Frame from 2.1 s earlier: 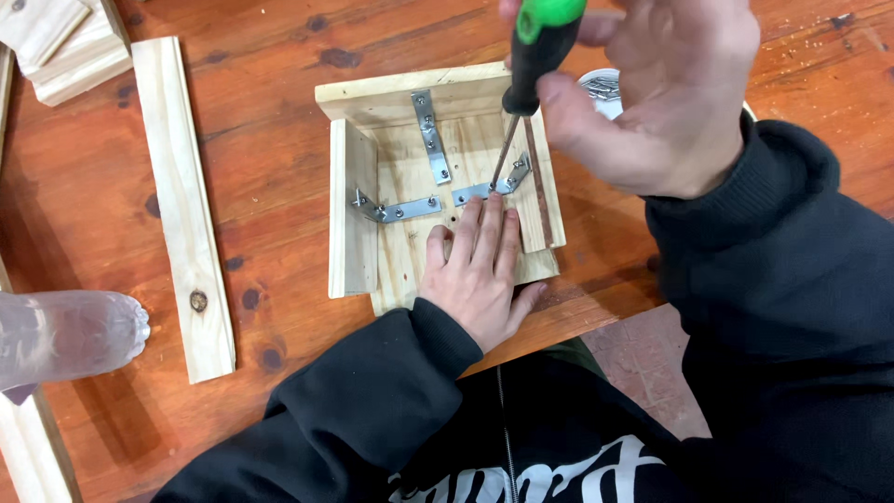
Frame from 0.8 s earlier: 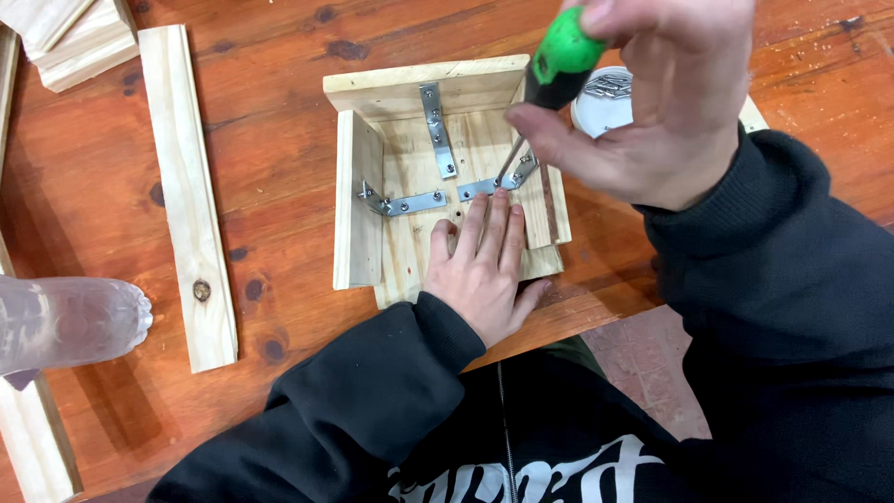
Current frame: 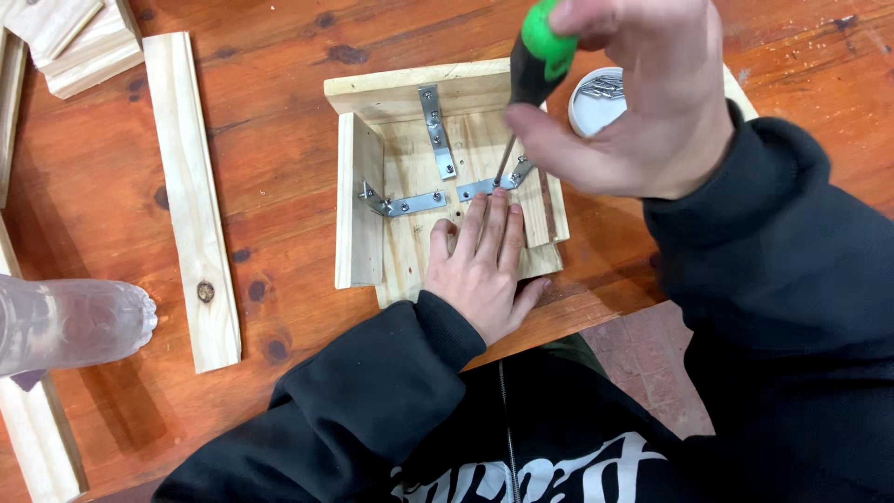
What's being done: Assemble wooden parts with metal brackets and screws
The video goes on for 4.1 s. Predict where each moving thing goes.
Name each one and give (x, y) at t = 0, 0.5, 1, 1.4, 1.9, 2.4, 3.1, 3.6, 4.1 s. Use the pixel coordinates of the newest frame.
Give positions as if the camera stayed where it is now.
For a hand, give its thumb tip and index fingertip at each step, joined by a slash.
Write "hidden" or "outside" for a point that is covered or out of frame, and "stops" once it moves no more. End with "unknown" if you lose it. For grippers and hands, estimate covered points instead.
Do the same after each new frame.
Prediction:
green and black screwdriver: (522, 103) (539, 101) (741, 51) (725, 179) (624, 203) (614, 208) stops
wooden box assembly with brackets: (443, 182) (442, 181) (442, 179) (447, 180) (453, 181) (460, 175) (451, 171) stops
left hand: (547, 277)/(514, 206) (545, 271)/(513, 207) (544, 269)/(513, 205) (546, 277)/(520, 212) (556, 279)/(527, 212) (565, 263)/(533, 201) (553, 260)/(524, 196) stops
right hand: (520, 107)/(568, 26) (536, 87)/outside (765, 113)/(766, 92) (702, 204)/(777, 218) (596, 239)/(626, 222) (604, 107)/(601, 102) (606, 77)/(610, 73) (488, 173)/(497, 183) (471, 171)/(491, 179)

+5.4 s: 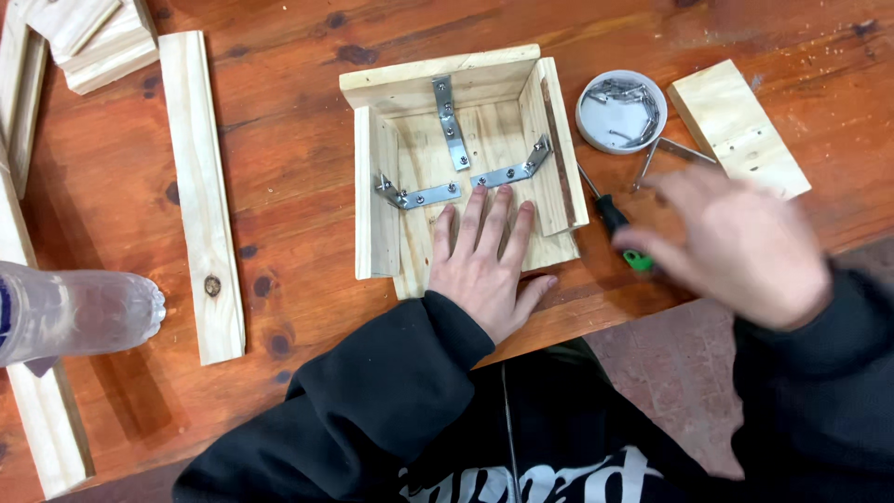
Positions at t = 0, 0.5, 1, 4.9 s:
green and black screwdriver: (603, 203) (759, 57) (571, 83) (513, 94)
right hand: (618, 239)/(641, 182) (811, 76)/(808, 73) (626, 29)/(649, 1) (519, 94)/(536, 6)

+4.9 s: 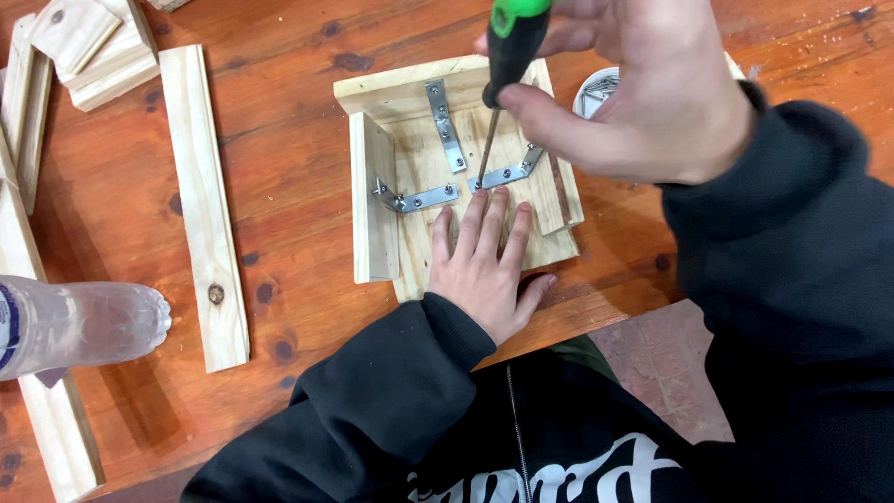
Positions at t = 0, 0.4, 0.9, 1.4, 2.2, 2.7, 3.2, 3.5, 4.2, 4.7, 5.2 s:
green and black screwdriver: (499, 94) (500, 95) (499, 96) (584, 73) (597, 186) (609, 173) stops
wooden box assembly with brackets: (457, 176) (456, 175) (455, 179) (456, 179) (436, 134) (432, 108) (427, 119) stops
small wooden board with drilled holes: (733, 68) (733, 68) (733, 68) (733, 68) (733, 68) (733, 68) (761, 127) (640, 243) (566, 271) (552, 304) (564, 304)
metal L-bracket: (652, 152) (652, 152) (652, 152) (652, 152) (652, 152) (652, 152) (652, 152) (652, 152) (652, 152) (748, 169) (587, 301)
small silver screw: (478, 184) (478, 183) (477, 183) (453, 121) stops
left hand: (551, 273)/(523, 204) (552, 274)/(524, 204) (544, 269)/(522, 207) (543, 265)/(522, 207) (520, 226)/(506, 168) (519, 205)/(498, 147) (541, 216)/(526, 164) (538, 277)/(518, 175) (560, 315)/(552, 252) (520, 304)/(543, 274) (559, 341)/(543, 277)
right hand: (504, 93)/(515, 6) (511, 102)/(507, 1) (507, 100)/outside (616, 75)/(666, 9) (606, 214)/(630, 212) (736, 195)/(799, 179) (758, 184)/(835, 151) (696, 298)/(740, 229) (681, 171)/(694, 149) (794, 152)/(784, 143) (595, 297)/(596, 277)

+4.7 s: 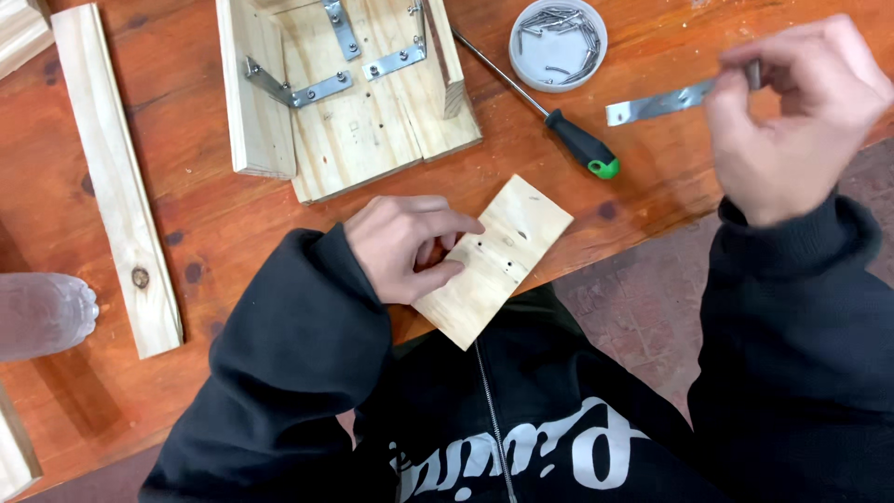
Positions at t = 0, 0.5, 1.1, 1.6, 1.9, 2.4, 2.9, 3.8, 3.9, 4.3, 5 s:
small wooden board with drilled holes: (492, 261) (500, 261) (504, 239) stops
metal L-bracket: (684, 98) (520, 255) (526, 228) (519, 223) (518, 222) (521, 222) (521, 222) (496, 221) (496, 221) (496, 221) (527, 221)
small silver screw: hidden hidden hidden hidden hidden hidden hidden (485, 185) (491, 191) (482, 203) (522, 221)
left hand: (457, 263)/(479, 230) (497, 298)/(477, 233) (518, 291)/(473, 211) (474, 237)/(472, 230) (471, 237)/(469, 229) (473, 232)/(474, 226) (480, 221)/(466, 219) (471, 208)/(469, 174) (469, 206)/(472, 191) (470, 207)/(468, 198) (505, 248)/(496, 240)
right hand: (730, 74)/(718, 64) (526, 250)/(525, 229) (550, 232)/(543, 211) (542, 226)/(534, 208) (544, 226)/(536, 207) (586, 215)/(556, 181) (561, 53)/(549, 36) (490, 189)/(489, 174) (491, 190)/(484, 174) (473, 222)/(480, 178) (528, 223)/(510, 164)

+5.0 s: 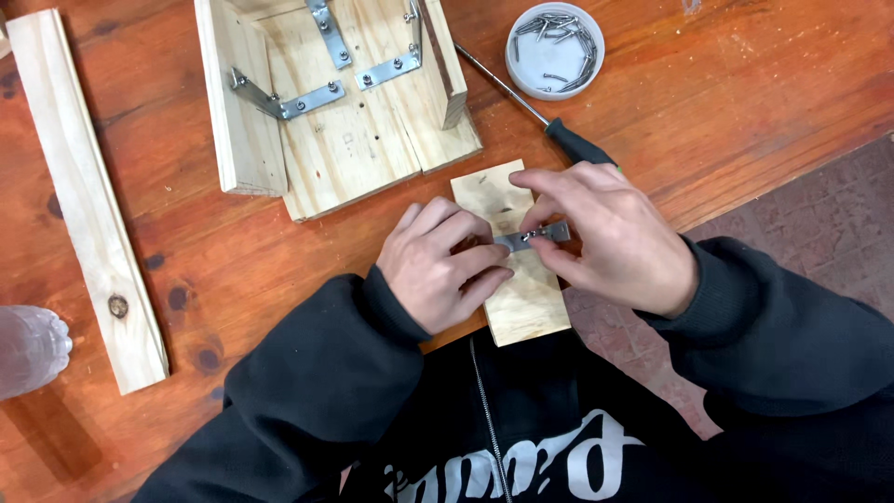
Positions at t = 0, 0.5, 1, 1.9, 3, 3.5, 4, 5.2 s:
green and black screwdriver: (555, 127) (555, 127) (555, 127) (576, 106) (689, 182) (692, 174) (679, 180) (644, 158)
small silver screw: (529, 235) (520, 238) (518, 236) (529, 235) (549, 245) (547, 244) (554, 242) hidden
left hand: (513, 264)/(503, 255) (502, 249)/(503, 246) (503, 250)/(501, 233) (495, 242)/(518, 236) (493, 245)/(520, 234) (496, 242)/(521, 233) (498, 243)/(524, 232) (489, 235)/(518, 227)
right hand: (535, 236)/(518, 178) (525, 240)/(500, 194) (527, 233)/(494, 193) (630, 145)/(643, 112) (822, 166)/outside (806, 156)/outside (753, 164)/(865, 36) (675, 113)/(877, 39)

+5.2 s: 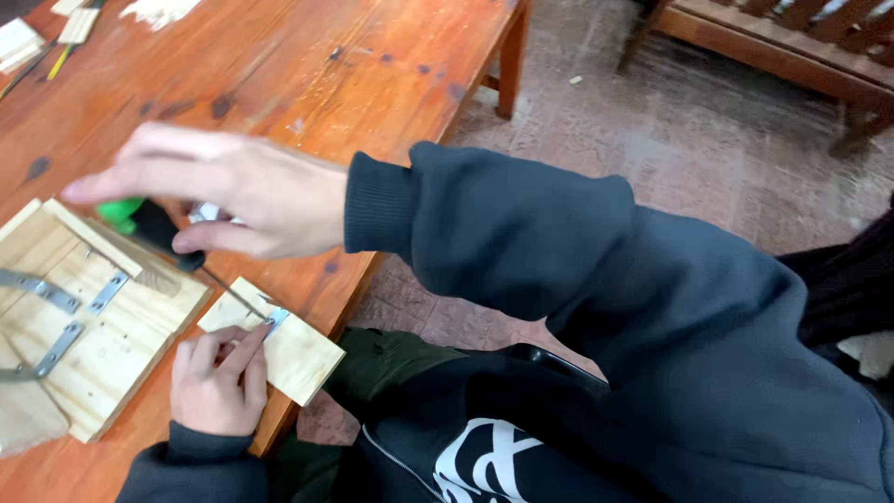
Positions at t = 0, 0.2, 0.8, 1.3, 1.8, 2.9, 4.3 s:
green and black screwdriver: (187, 257) (180, 270) (125, 249) (124, 279) (101, 282) (115, 288) (222, 177)
small wooden board with drilled holes: (272, 340) (271, 340) (267, 346) (266, 342) (258, 339) (259, 341) (251, 341)
metal L-bracket: (275, 319) (276, 317) (274, 321) (269, 312) (265, 308) (268, 311) (253, 320)
small silver screw: hidden hidden hidden (159, 345) (125, 351) (144, 343) (265, 325)
left hand: (252, 345)/(267, 325) (250, 346)/(265, 324) (252, 353)/(263, 333) (256, 347)/(259, 331) (245, 341)/(253, 329) (250, 339)/(252, 329) (284, 379)/(234, 330)
right hand: (167, 234)/(92, 201) (134, 249)/(61, 225) (76, 291)/(36, 236) (127, 283)/(83, 227) (123, 280)/(57, 245) (98, 292)/(85, 269) (241, 190)/(237, 136)

